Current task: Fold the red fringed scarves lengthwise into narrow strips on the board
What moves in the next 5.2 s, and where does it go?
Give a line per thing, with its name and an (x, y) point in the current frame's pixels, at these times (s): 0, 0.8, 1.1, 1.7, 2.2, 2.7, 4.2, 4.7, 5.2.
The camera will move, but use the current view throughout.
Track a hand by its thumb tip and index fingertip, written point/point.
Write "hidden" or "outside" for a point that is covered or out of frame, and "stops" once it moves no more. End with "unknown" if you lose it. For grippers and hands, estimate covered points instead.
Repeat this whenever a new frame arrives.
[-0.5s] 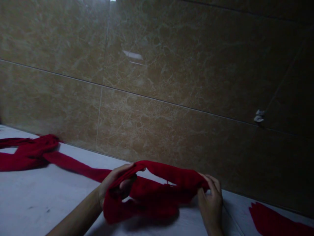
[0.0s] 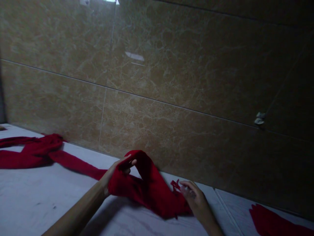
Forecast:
red fringed scarf: (141, 188) (126, 183) (124, 185) (125, 181) (126, 181) (126, 181) (188, 199) (212, 233) outside
right hand: (180, 190)/(178, 186) (184, 219)/(176, 186) (177, 200)/(174, 188) (163, 194)/(158, 199) (167, 191)/(163, 196) (169, 189)/(164, 195) unknown

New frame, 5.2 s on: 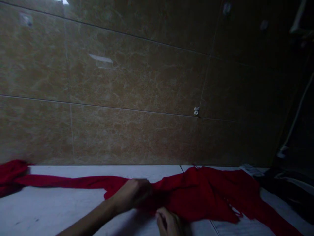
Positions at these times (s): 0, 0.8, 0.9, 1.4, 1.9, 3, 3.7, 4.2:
red fringed scarf: (164, 193) (156, 200) (154, 200) (143, 189) (150, 175) (166, 198) (153, 194) (143, 198)
left hand: (147, 193)/(149, 195) (146, 207)/(142, 205) (145, 198)/(143, 200) (131, 156)/(128, 161) (142, 154)/(142, 154) (148, 186)/(146, 186) (146, 185)/(146, 189) (127, 195)/(128, 200)
right hand: (159, 214)/(155, 218) (168, 196)/(171, 196) (169, 195)/(172, 194) (178, 211)/(181, 198) (197, 184)/(197, 177) unknown

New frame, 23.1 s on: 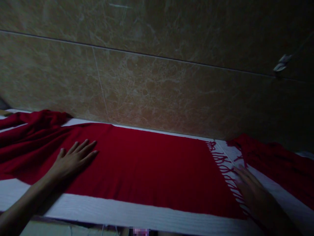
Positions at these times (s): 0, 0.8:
left hand: (90, 154)/(96, 147) (79, 161)/(90, 152)
right hand: (239, 184)/(230, 172) (232, 201)/(217, 192)

